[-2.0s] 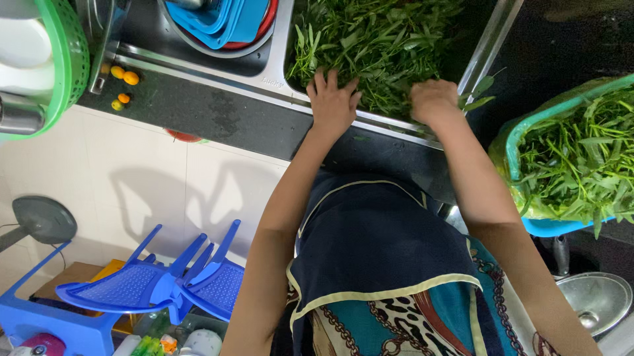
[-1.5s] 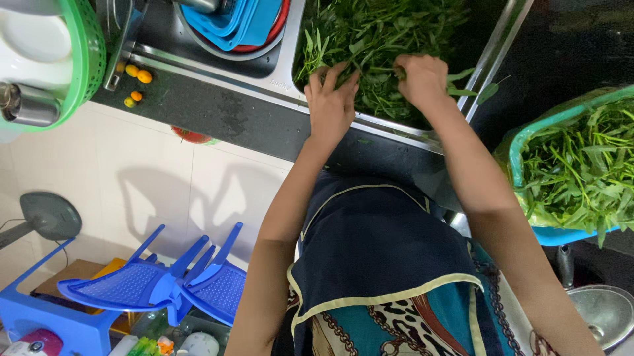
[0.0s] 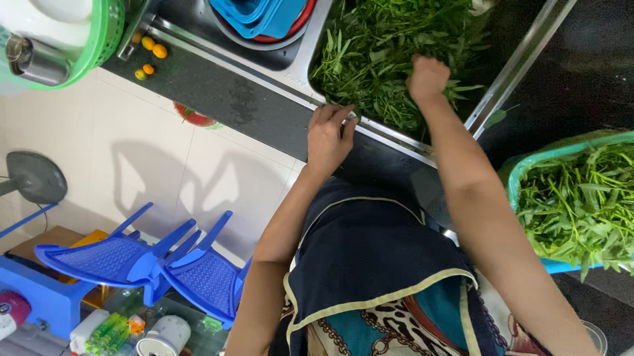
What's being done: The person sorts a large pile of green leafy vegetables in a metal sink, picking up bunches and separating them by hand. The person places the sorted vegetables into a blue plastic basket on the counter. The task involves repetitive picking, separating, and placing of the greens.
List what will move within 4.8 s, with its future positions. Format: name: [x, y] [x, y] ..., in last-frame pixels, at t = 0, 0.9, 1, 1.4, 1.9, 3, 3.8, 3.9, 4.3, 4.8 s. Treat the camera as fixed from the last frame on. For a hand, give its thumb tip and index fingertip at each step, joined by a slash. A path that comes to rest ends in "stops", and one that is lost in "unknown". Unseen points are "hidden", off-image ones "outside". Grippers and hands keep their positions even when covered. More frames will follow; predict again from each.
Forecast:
bunch of leafy green stems: [436, 81] [441, 146] [442, 148] [441, 155] [448, 188] [473, 154] [448, 146] [449, 148] [443, 156] [434, 165]
left hand: [354, 120]/[352, 106] [390, 120]/[385, 95] [394, 123]/[398, 97] [354, 112]/[356, 107] [347, 125]/[350, 119] [386, 126]/[382, 120] [362, 121]/[360, 87] [369, 111]/[372, 79] [386, 133]/[389, 130] [391, 142]/[397, 144]
right hand: [414, 79]/[414, 63] [410, 139]/[406, 125] [410, 139]/[405, 127] [404, 148]/[408, 131] [426, 169]/[425, 161] [465, 130]/[464, 126] [438, 139]/[433, 119] [436, 141]/[433, 122] [424, 139]/[429, 119] [416, 140]/[412, 138]

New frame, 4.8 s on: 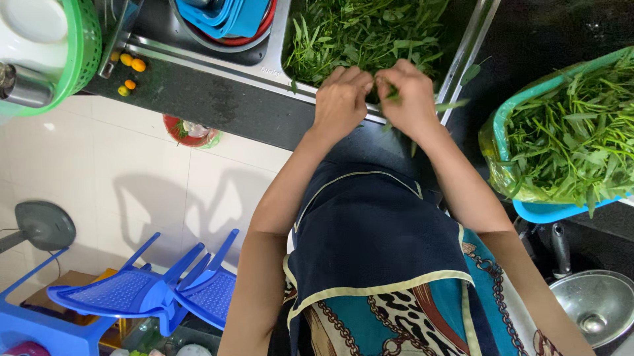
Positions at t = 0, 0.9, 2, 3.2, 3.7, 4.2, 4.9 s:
bunch of leafy green stems: [406, 104] [436, 115] [441, 119] [448, 111] [436, 89] [445, 88] [461, 63]
left hand: [360, 88]/[365, 89] [411, 105]/[413, 101] [355, 92]/[357, 91] [378, 75]/[379, 75] [377, 79]/[379, 86] [364, 83]/[365, 79] [346, 67]/[353, 64]
right hand: [384, 84]/[379, 80] [439, 90]/[432, 99] [417, 96]/[416, 91] [430, 81]/[426, 75] [390, 83]/[377, 64] [389, 84]/[389, 74] [473, 23]/[469, 27]

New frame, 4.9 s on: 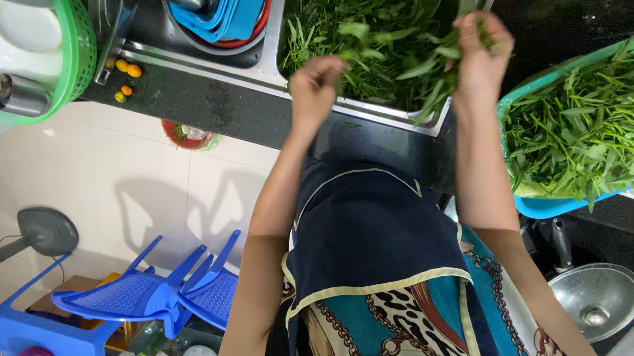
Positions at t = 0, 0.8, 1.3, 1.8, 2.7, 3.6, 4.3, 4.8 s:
bunch of leafy green stems: [454, 59] [426, 97] [392, 87] [416, 85] [434, 101] [447, 100] [431, 68] [422, 69]
left hand: [338, 66]/[345, 63] [339, 77]/[338, 76] [340, 83]/[339, 75] [354, 69]/[355, 67] [373, 55]/[376, 51] [405, 99]/[421, 104] [343, 81]/[319, 54] [326, 67]/[325, 53]
right hand: [464, 18]/[461, 23] [405, 72]/[404, 68] [372, 84]/[363, 74] [379, 81]/[368, 65] [451, 47]/[443, 54] [468, 53]/[464, 60] [424, 29]/[422, 33] [396, 61]/[396, 48]

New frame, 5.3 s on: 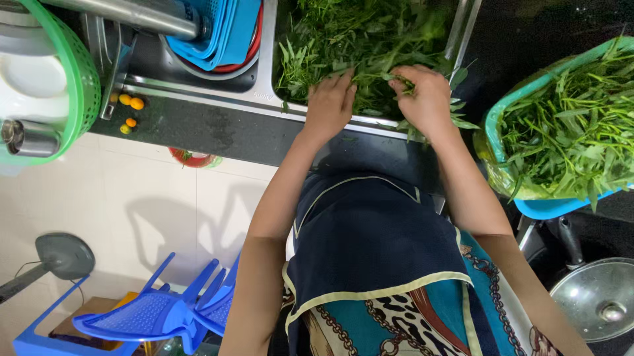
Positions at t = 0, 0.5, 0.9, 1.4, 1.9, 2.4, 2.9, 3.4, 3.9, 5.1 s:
bunch of leafy green stems: [418, 104] [428, 109] [387, 121] [391, 132] [383, 128] [420, 114] [427, 123] [439, 134] [446, 131] [439, 124]
left hand: [354, 87]/[352, 65] [334, 79]/[334, 90] [344, 91]/[344, 101] [326, 108]/[326, 115] [329, 101]/[337, 96] [347, 103]/[337, 80] [349, 87]/[349, 82] [405, 126]/[404, 135] [365, 101]/[367, 99] [354, 122]/[351, 109]
right hand: [394, 84]/[394, 73] [412, 79]/[420, 54] [369, 95]/[365, 91] [362, 113]/[363, 106] [357, 117]/[349, 105] [415, 75]/[410, 73] [429, 86]/[429, 88] [460, 106]/[461, 109] [460, 108]/[450, 111] [431, 90]/[430, 88]

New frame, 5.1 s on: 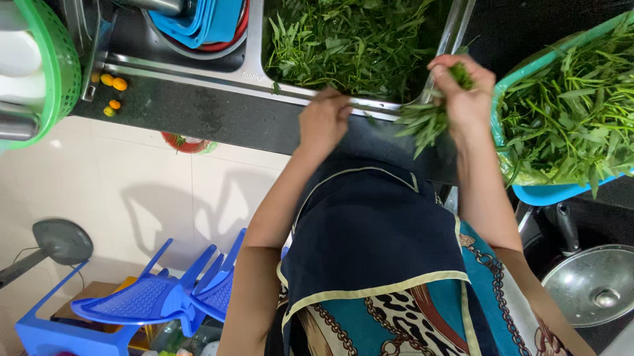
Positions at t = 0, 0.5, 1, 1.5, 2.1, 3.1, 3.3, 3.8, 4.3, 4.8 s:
bunch of leafy green stems: [438, 107] [432, 81] [413, 56] [418, 74] [392, 92] [370, 100] [362, 105] [425, 86] [436, 93] [419, 90]
left hand: [349, 107]/[346, 94] [357, 85]/[357, 68] [375, 98]/[368, 88] [319, 61]/[314, 31] [296, 64]/[296, 60] [302, 79]/[300, 77] [312, 75]/[311, 72] [323, 71]/[298, 56] [345, 86]/[343, 76] [348, 77]/[346, 71]
right hand: [430, 71]/[428, 68] [416, 55]/[426, 51] [381, 52]/[377, 32] [392, 66]/[384, 49] [364, 61]/[359, 53] [344, 67]/[342, 60] [334, 86]/[333, 75] [417, 51]/[413, 54] [421, 61]/[420, 68] [384, 83]/[374, 62]

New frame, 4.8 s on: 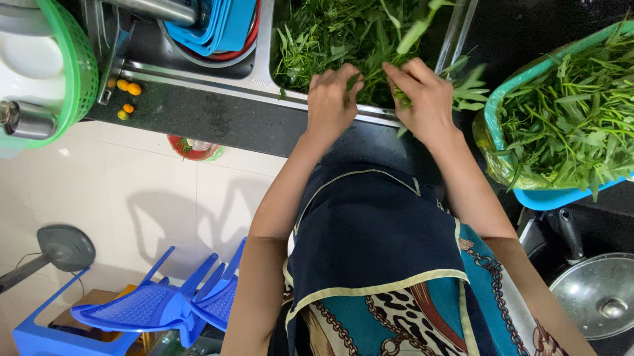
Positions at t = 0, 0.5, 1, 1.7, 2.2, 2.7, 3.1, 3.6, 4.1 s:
bunch of leafy green stems: [426, 97] [408, 94] [426, 103] [409, 108] [398, 110] [391, 105] [412, 114] [600, 86] [627, 119]
left hand: [357, 83]/[355, 78] [351, 86]/[350, 81] [383, 80]/[394, 64] [359, 81]/[363, 64] [359, 99]/[353, 64] [371, 125]/[375, 99] [348, 151]/[319, 80] [351, 124]/[348, 95] [369, 113]/[371, 90]
right hand: [392, 89]/[384, 69] [397, 66]/[396, 59] [422, 67]/[419, 64] [394, 83]/[392, 78] [386, 83]/[381, 64] [413, 59]/[390, 63] [419, 36]/[406, 58] [534, 92]/[603, 37] outside

